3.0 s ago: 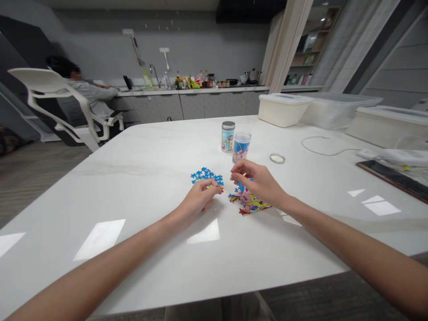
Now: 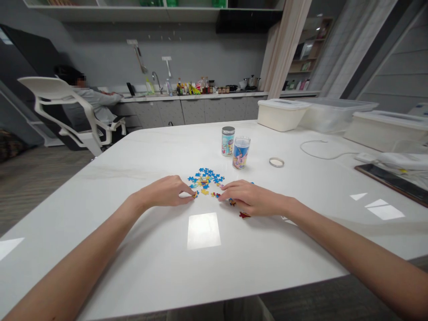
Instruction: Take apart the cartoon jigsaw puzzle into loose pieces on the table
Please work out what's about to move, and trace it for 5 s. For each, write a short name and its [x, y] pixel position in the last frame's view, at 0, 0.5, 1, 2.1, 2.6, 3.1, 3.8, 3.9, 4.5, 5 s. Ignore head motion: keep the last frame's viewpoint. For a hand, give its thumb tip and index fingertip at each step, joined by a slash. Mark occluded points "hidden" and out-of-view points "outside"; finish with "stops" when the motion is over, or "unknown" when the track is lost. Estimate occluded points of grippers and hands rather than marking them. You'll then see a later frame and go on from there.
cartoon jigsaw puzzle: [244, 210] [244, 210] [244, 210] [242, 203] [238, 205] [235, 211] [234, 215] stops
orange and blue puzzle piece: hidden hidden hidden hidden hidden [226, 207] [210, 198] [210, 200] hidden hidden
left hand: [192, 196]/[196, 198] [199, 199]/[206, 195] [203, 200]/[208, 193] [203, 195]/[206, 191] [201, 194]/[200, 196] [223, 207]/[224, 208] [209, 196]/[210, 194] [209, 195]/[211, 191] [226, 203]/[223, 201] [221, 194]/[220, 196]

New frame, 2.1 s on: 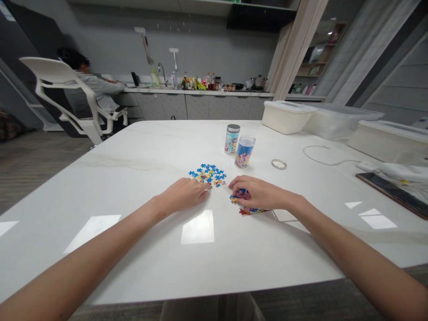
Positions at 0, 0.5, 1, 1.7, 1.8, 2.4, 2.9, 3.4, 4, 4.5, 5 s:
cartoon jigsaw puzzle: [246, 202] [243, 202] [241, 207] [242, 209] [242, 209] [243, 209] [243, 208] [243, 207] [244, 210] stops
orange and blue puzzle piece: hidden hidden [226, 204] [211, 195] [210, 196] hidden hidden [210, 194] stops
pink and blue puzzle piece: hidden hidden hidden hidden hidden [226, 196] [224, 188] [198, 192] [193, 191] stops
left hand: [203, 191]/[206, 188] [201, 190]/[200, 192] [223, 205]/[224, 206] [209, 192]/[210, 191] [209, 191]/[212, 188] [227, 201]/[223, 198] [222, 191]/[221, 193] [198, 194]/[195, 193] [193, 202]/[180, 192] [212, 195]/[183, 180] [214, 211]/[213, 217]
right hand: [237, 201]/[236, 201] [237, 200]/[234, 198] [233, 204]/[231, 203] [233, 202]/[230, 206] [233, 200]/[230, 204] [224, 196]/[228, 195] [229, 189]/[225, 185] [235, 200]/[230, 194] [234, 202]/[233, 199] [234, 203]/[233, 199] [235, 203]/[237, 202]

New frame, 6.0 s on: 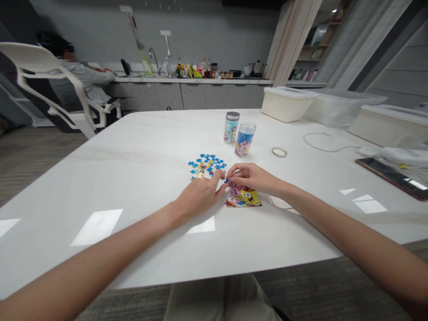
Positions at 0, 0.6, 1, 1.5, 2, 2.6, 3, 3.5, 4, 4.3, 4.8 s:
blue patterned puzzle piece: [227, 179] [192, 169] [197, 167] hidden hidden hidden hidden hidden hidden hidden hidden
pink puzzle piece: hidden hidden hidden hidden [230, 193] [228, 183] [227, 182] [184, 168] [187, 169] hidden hidden
left hand: [225, 186]/[222, 181] [191, 172]/[188, 174] [197, 168]/[194, 168] [223, 193]/[223, 190] [228, 196]/[227, 199] [224, 186]/[225, 189] [223, 180]/[221, 186] [182, 167]/[181, 169] [186, 172]/[190, 171] [189, 180]/[193, 172] [190, 183]/[192, 181]
right hand: [227, 183]/[228, 181] [235, 191]/[232, 189] [237, 192]/[234, 190] [237, 193]/[237, 190] [231, 191]/[231, 190] [229, 181]/[235, 171] [232, 170]/[237, 165] [227, 175]/[222, 174] [230, 184]/[219, 185] [229, 185]/[219, 185] [225, 195]/[210, 193]

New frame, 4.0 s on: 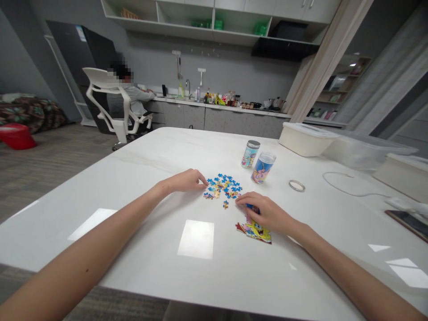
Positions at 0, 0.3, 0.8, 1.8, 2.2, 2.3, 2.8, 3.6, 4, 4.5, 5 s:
blue puzzle piece: hidden hidden hidden hidden hidden hidden [244, 202] [240, 200] [244, 199] [220, 190] [210, 191]
left hand: [205, 188]/[207, 187] [207, 196]/[211, 188] [208, 199]/[209, 197] [216, 201]/[221, 201] [216, 197]/[219, 200] [218, 201]/[222, 205] [243, 207]/[239, 208] [242, 203]/[234, 205] [247, 203]/[236, 200] [221, 194]/[215, 194] [216, 194]/[217, 199]
right hand: [246, 208]/[235, 207] [246, 208]/[235, 206] [241, 218]/[227, 213] [251, 225]/[250, 207] [251, 213]/[254, 212] [252, 209]/[253, 209] [245, 205]/[244, 202] [242, 202]/[239, 199] [247, 202]/[244, 199] [248, 199]/[246, 194] [252, 203]/[241, 198]

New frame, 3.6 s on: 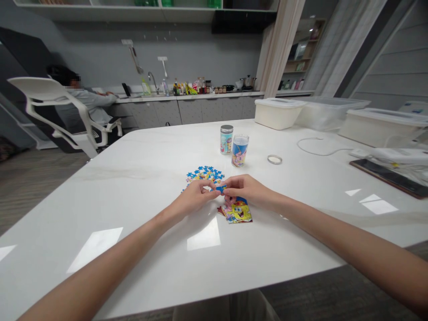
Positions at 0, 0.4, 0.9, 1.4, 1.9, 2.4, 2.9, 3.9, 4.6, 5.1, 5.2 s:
cartoon jigsaw puzzle: [237, 207] [236, 207] [238, 208] [238, 208] [237, 208] [237, 206] [238, 206] [228, 212] stops
blue puzzle piece: [220, 189] [222, 187] [200, 183] [190, 188] hidden hidden hidden hidden hidden hidden hidden
red puzzle piece: [220, 210] [220, 210] [221, 210] [221, 210] [221, 210] [222, 213] [215, 217] [214, 216] [215, 214] [214, 219] [210, 214]
left hand: [223, 192]/[215, 196] [225, 191]/[215, 191] [202, 188]/[196, 189] [197, 189]/[200, 193] [211, 198]/[213, 192] [223, 212]/[219, 211] [218, 214]/[213, 214] [212, 218]/[207, 211] [211, 218]/[211, 213] [208, 223]/[207, 221] [206, 219]/[204, 217]
right hand: [222, 191]/[219, 188] [225, 189]/[223, 187] [230, 185]/[228, 180] [235, 188]/[224, 186] [230, 205]/[227, 196] [231, 200]/[232, 198] [228, 184]/[227, 184] [220, 214]/[215, 214] [222, 214]/[214, 210] [224, 211]/[220, 217] [227, 206]/[222, 213]

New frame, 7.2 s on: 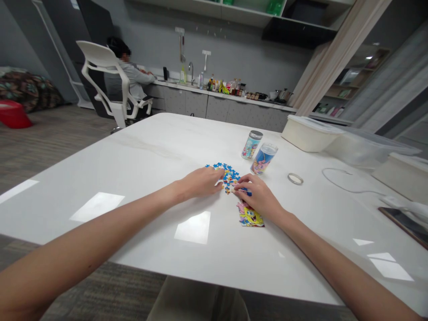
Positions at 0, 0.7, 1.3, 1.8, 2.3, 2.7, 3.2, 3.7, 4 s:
cartoon jigsaw puzzle: [250, 212] [250, 212] [250, 212] [250, 212] [263, 208] [268, 208] [271, 215] [266, 215] [264, 215]
left hand: [221, 183]/[221, 179] [214, 184]/[210, 172] [219, 182]/[213, 171] [225, 187]/[222, 176] [230, 197]/[232, 186] [229, 195]/[233, 185] [237, 209]/[244, 209] [241, 216]/[244, 210] [242, 216]/[242, 214]
right hand: [236, 190]/[234, 191] [238, 197]/[233, 184] [234, 179]/[229, 170] [231, 176]/[224, 171] [246, 204]/[240, 198] [247, 206]/[242, 200] [248, 207]/[247, 200] [249, 211]/[246, 201] [249, 211]/[246, 204]

